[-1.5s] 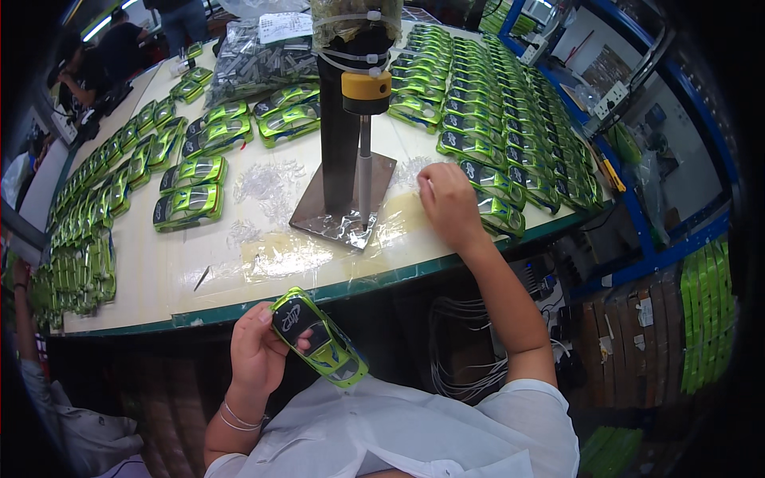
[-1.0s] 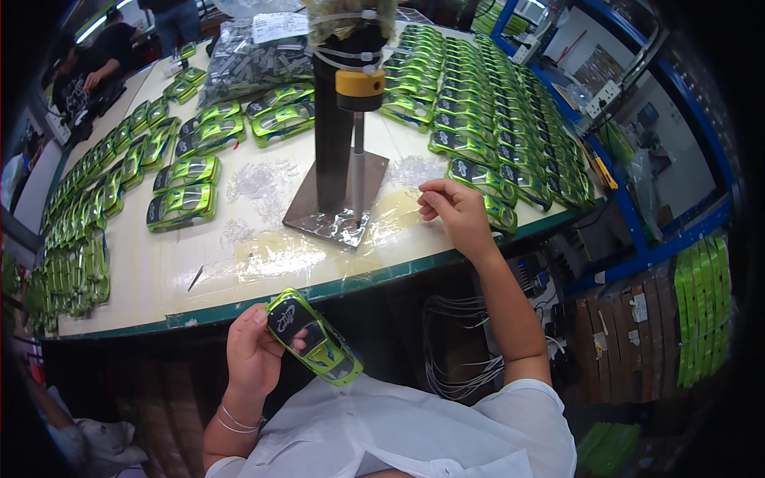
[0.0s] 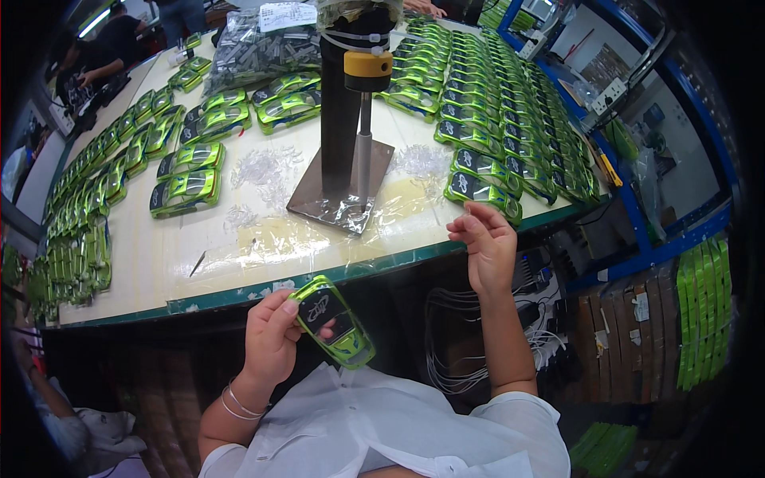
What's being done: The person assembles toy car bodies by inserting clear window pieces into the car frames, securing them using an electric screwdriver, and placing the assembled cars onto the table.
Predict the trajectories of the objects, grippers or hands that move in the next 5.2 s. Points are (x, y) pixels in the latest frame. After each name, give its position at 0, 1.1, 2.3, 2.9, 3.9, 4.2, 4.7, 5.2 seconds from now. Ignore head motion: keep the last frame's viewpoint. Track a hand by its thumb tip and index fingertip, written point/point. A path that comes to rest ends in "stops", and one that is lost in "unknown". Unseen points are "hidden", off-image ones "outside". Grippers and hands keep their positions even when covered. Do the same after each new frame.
green toy car body with black hood: (332, 321) (356, 311) (362, 317) (390, 309) (405, 263) (414, 264) (418, 261) (412, 250)
small clear plastic piece: (464, 207) (371, 284) hidden hidden hidden hidden hidden hidden
left hand: (291, 299)/(313, 295) (344, 312)/(350, 302) (324, 314)/(337, 283) (368, 336)/(364, 249) (394, 302)/(367, 200) (405, 296)/(374, 203) (410, 299)/(373, 205) (400, 332)/(342, 219)
right hand: (468, 217)/(465, 205) (386, 295)/(381, 293) (348, 348)/(351, 322) (419, 282)/(377, 247) (445, 214)/(362, 221) (461, 222)/(380, 220) (464, 223)/(398, 211) (437, 207)/(389, 216)

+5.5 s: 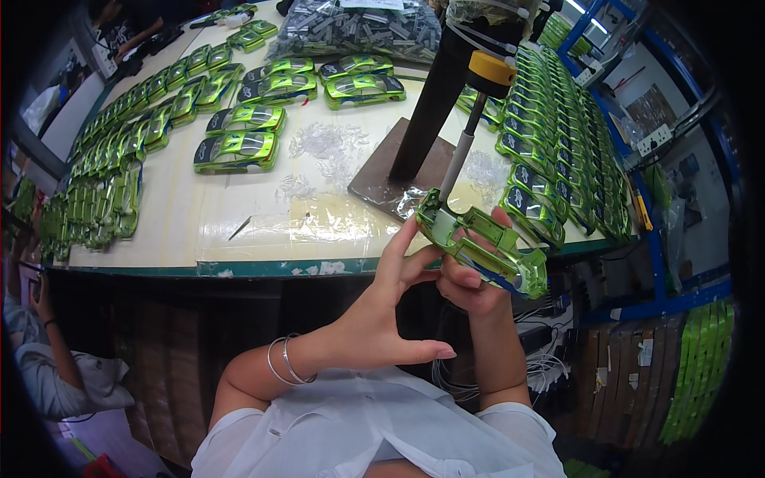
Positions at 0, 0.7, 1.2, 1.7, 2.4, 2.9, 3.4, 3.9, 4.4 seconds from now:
green toy car body with black hood: (480, 245) (490, 242) (469, 261) (397, 314) (385, 310) (385, 324) (427, 312) (462, 252) (470, 249)
left hand: (448, 353)/(413, 213) (454, 366)/(415, 215) (432, 360)/(399, 232) (367, 335)/(377, 265) (364, 330)/(372, 263) (375, 348)/(382, 278) (399, 320)/(398, 261) (435, 333)/(402, 203) (439, 360)/(411, 207)
right hand: (498, 210)/(461, 226) (501, 208)/(470, 226) (488, 225)/(444, 237) (402, 349)/(403, 282) (397, 338)/(401, 283) (384, 357)/(369, 319) (459, 282)/(408, 271) (491, 214)/(443, 229) (502, 210)/(447, 231)

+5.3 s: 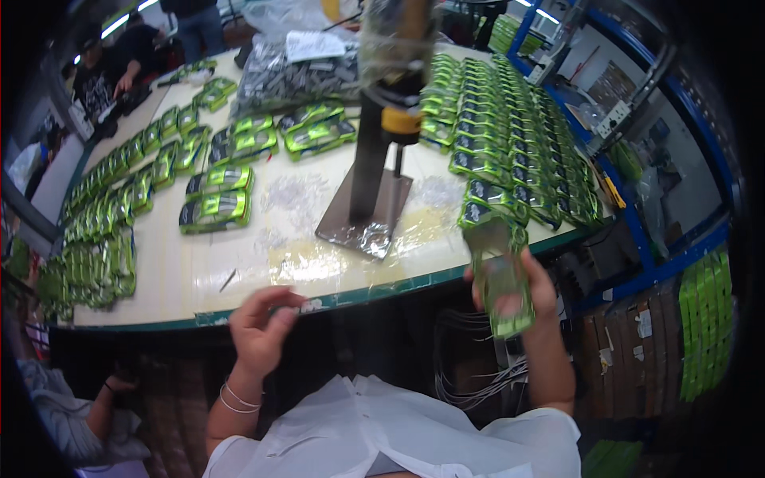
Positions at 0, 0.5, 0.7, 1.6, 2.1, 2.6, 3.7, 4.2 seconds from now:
green toy car body with black hood: (500, 275) (412, 140) (410, 139) (429, 115) (429, 115) (429, 115) hidden hidden
left hand: (289, 313)/(289, 289) (244, 274)/(246, 268) (245, 270)/(247, 266) (256, 272)/(259, 266) (261, 285)/(263, 280) (256, 277)/(257, 273) (234, 257)/(225, 239) (145, 291)/(138, 292)
right hand: (519, 238)/(476, 238) (395, 159)/(391, 131) (399, 157)/(391, 127) (484, 220)/(487, 180) (488, 246)/(494, 209) (501, 253)/(502, 225) (478, 173)/(478, 157) (417, 316)/(412, 300)

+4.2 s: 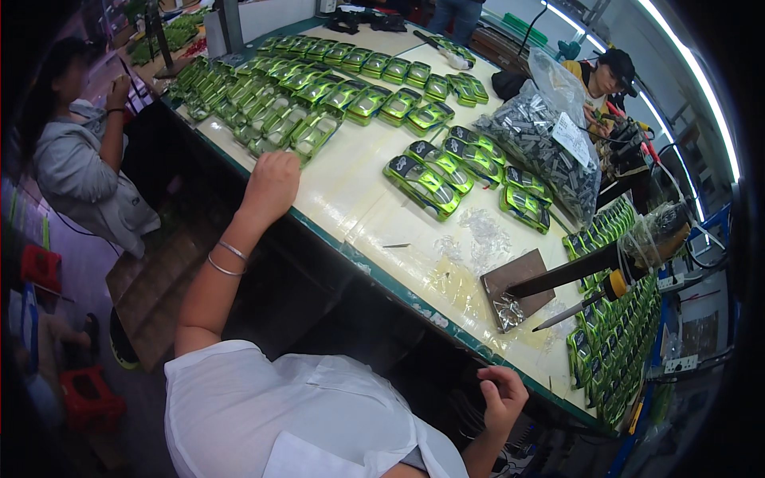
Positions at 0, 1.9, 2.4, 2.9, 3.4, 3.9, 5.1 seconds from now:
green toy car body with black hood: (312, 135) (417, 356) (414, 355) (431, 354) (456, 345) (458, 346) (452, 345)
small clear plastic piece: hidden hidden (455, 229) (444, 249) (447, 309) (448, 329) hidden
left hand: (301, 173)/(295, 168) (441, 233)/(436, 227) (447, 239)/(447, 233) (442, 244)/(442, 246) (433, 309)/(453, 298) (437, 335)/(456, 321) (423, 353)/(447, 332)
right hand: (482, 383)/(488, 371) (390, 377)/(426, 338) (386, 377)/(422, 338) (397, 377)/(433, 336) (421, 365)/(468, 327) (424, 366)/(473, 329) (421, 367)/(463, 332)

